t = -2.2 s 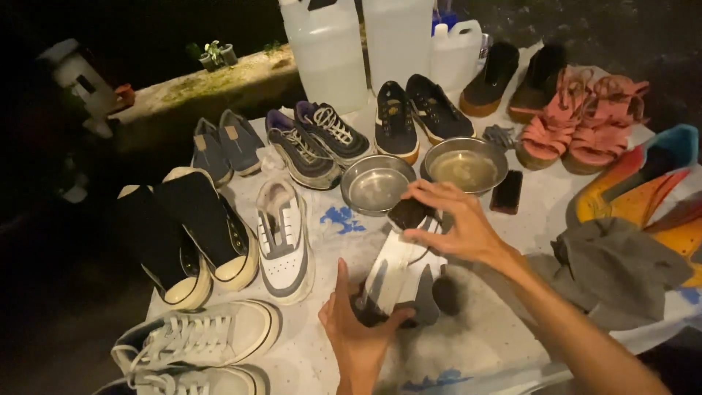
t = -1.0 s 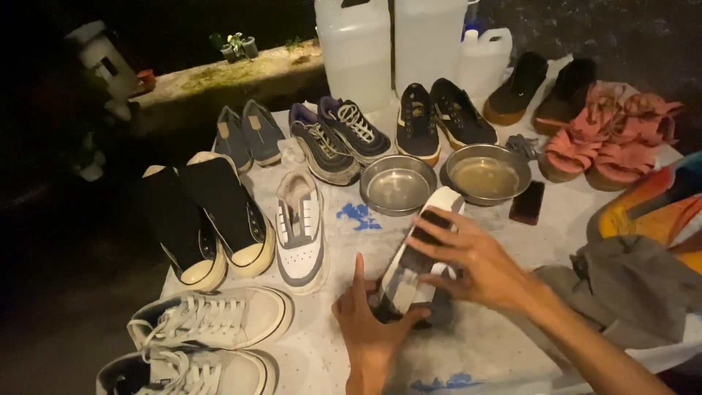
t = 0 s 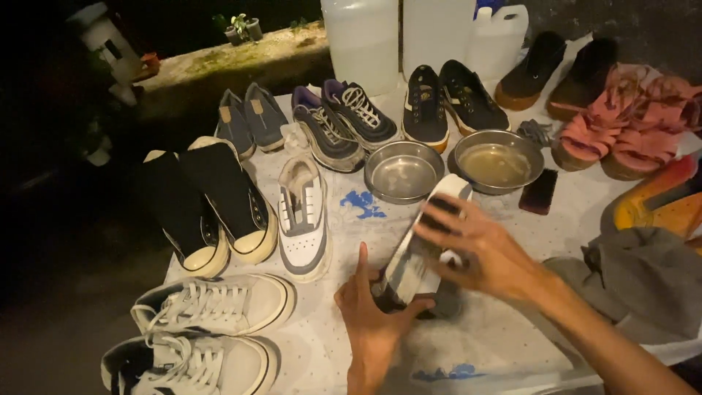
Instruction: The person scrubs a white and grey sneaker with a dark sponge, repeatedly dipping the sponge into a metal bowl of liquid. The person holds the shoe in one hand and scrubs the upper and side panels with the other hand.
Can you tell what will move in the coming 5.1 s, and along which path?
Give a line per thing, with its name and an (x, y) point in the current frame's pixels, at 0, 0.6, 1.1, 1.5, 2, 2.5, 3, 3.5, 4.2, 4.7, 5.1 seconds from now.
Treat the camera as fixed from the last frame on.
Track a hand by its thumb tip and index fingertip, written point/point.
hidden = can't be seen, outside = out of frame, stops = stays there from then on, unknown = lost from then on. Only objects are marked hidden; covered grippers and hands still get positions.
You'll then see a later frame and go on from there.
dark scrubbing sponge: (434, 227) (437, 214) (439, 216) (432, 231) (426, 231) (422, 223) (417, 218) (420, 212) (430, 193) (427, 204) (417, 232)
right hand: (431, 260)/(416, 222) (425, 256)/(414, 218) (430, 251)/(423, 213) (425, 275)/(411, 232) (420, 271)/(405, 231) (409, 258)/(396, 222) (411, 257)/(391, 218) (416, 250)/(401, 213) (417, 227)/(410, 193) (416, 239)/(407, 206) (413, 273)/(396, 233)

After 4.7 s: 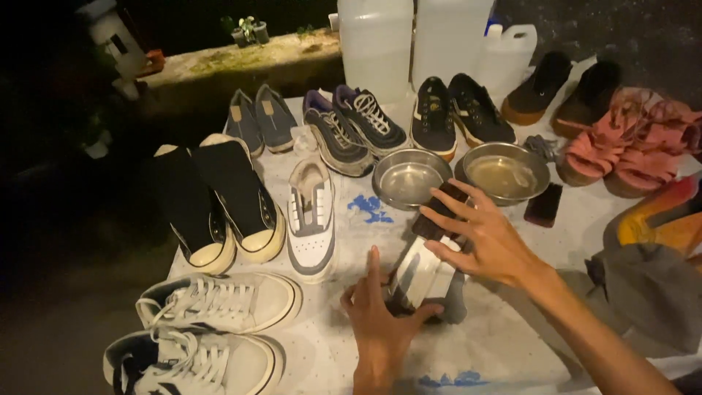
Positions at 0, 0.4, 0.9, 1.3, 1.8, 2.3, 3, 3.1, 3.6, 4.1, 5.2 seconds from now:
dark scrubbing sponge: (441, 211) (430, 237) (434, 241) (448, 219) (456, 207) (460, 202) (447, 231) (455, 214) (440, 226) (433, 207) (442, 198)
right hand: (428, 245)/(422, 211) (424, 277)/(411, 237) (426, 282)/(415, 241) (437, 255)/(430, 217) (446, 242)/(439, 203) (447, 234)/(443, 195) (438, 269)/(428, 232) (443, 248)/(439, 210) (430, 265)/(420, 228) (420, 241)/(410, 206) (432, 226)/(427, 186)

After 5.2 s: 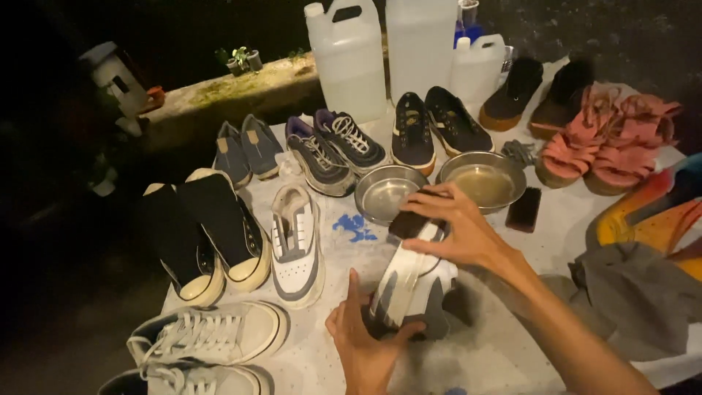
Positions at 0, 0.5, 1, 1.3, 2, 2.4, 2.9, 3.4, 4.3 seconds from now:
dark scrubbing sponge: (414, 218) (418, 220) (413, 219) (408, 221) (423, 230) (439, 231) (417, 229) (415, 229) (415, 221)
right hand: (406, 247)/(399, 207) (413, 250)/(405, 210) (411, 244)/(403, 202) (408, 246)/(399, 204) (423, 259)/(410, 208) (436, 257)/(432, 208) (416, 257)/(407, 208) (410, 255)/(407, 202) (411, 244)/(413, 202)

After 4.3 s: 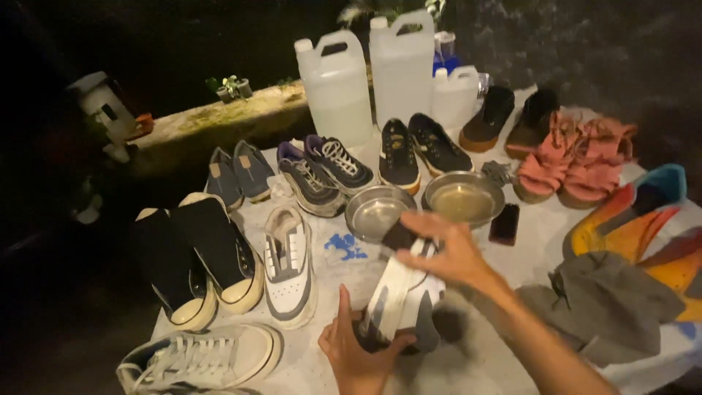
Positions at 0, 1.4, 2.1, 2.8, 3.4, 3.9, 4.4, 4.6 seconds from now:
dark scrubbing sponge: (401, 235) (400, 228) (405, 241) (437, 212) (436, 220) (438, 223) (437, 223) (434, 213)
left hand: (416, 338)/(339, 291) (414, 334)/(337, 288) (414, 335)/(338, 286) (369, 326)/(318, 268) stops
right hand: (398, 257)/(399, 217) (396, 250)/(399, 212) (404, 266)/(397, 221) (443, 231)/(430, 198) (439, 250)/(421, 215) (443, 251)/(424, 221) (443, 254)/(423, 220) (434, 239)/(422, 204)

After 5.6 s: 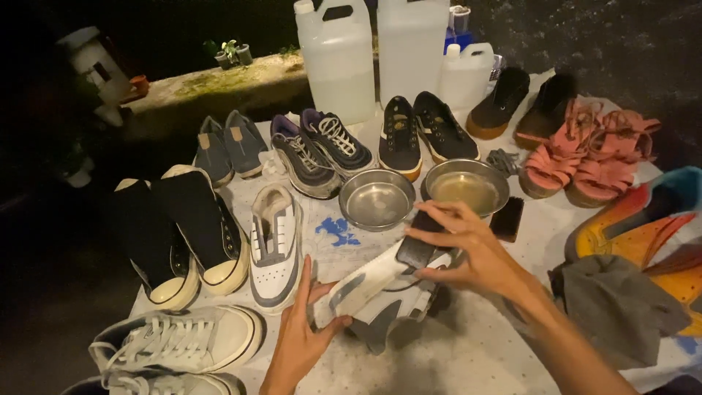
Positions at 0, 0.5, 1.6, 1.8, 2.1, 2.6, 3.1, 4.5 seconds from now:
dark scrubbing sponge: (420, 239) (422, 235) (429, 232) (431, 233) (422, 239) (415, 242) (409, 262) (397, 269)
left hand: (352, 315)/(304, 255) (359, 324)/(305, 257) (363, 329)/(311, 257) (363, 328)/(311, 257) (364, 329)/(312, 258) (364, 330)/(311, 258) (364, 333)/(312, 260) (362, 333)/(316, 263)
right hand: (417, 277)/(405, 232) (405, 272)/(405, 225) (410, 264)/(416, 220) (414, 257)/(427, 217) (404, 265)/(414, 217) (400, 273)/(408, 229) (389, 304)/(385, 262) (386, 304)/(380, 269)

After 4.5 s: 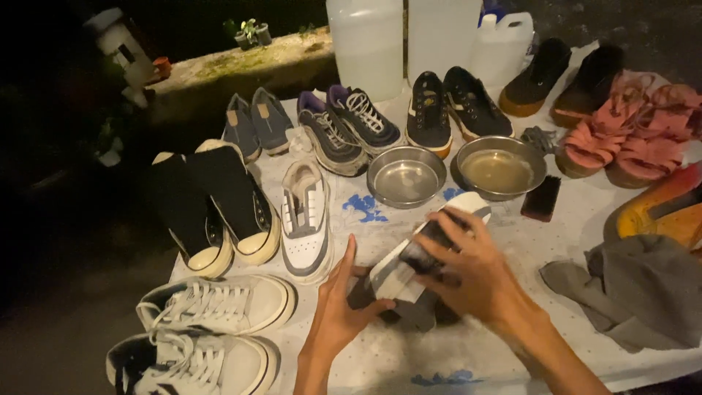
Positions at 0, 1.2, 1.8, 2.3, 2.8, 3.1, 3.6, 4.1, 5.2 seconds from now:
dark scrubbing sponge: (432, 241) (429, 245) (439, 234) (414, 253) (430, 236) (425, 237) (424, 241) (404, 254) (410, 233)
right hand: (419, 276)/(416, 241) (418, 279)/(410, 243) (419, 266)/(419, 231) (400, 290)/(395, 249) (408, 262)/(405, 231) (406, 265)/(398, 237) (411, 269)/(403, 232) (395, 290)/(384, 249) (386, 264)/(392, 227)

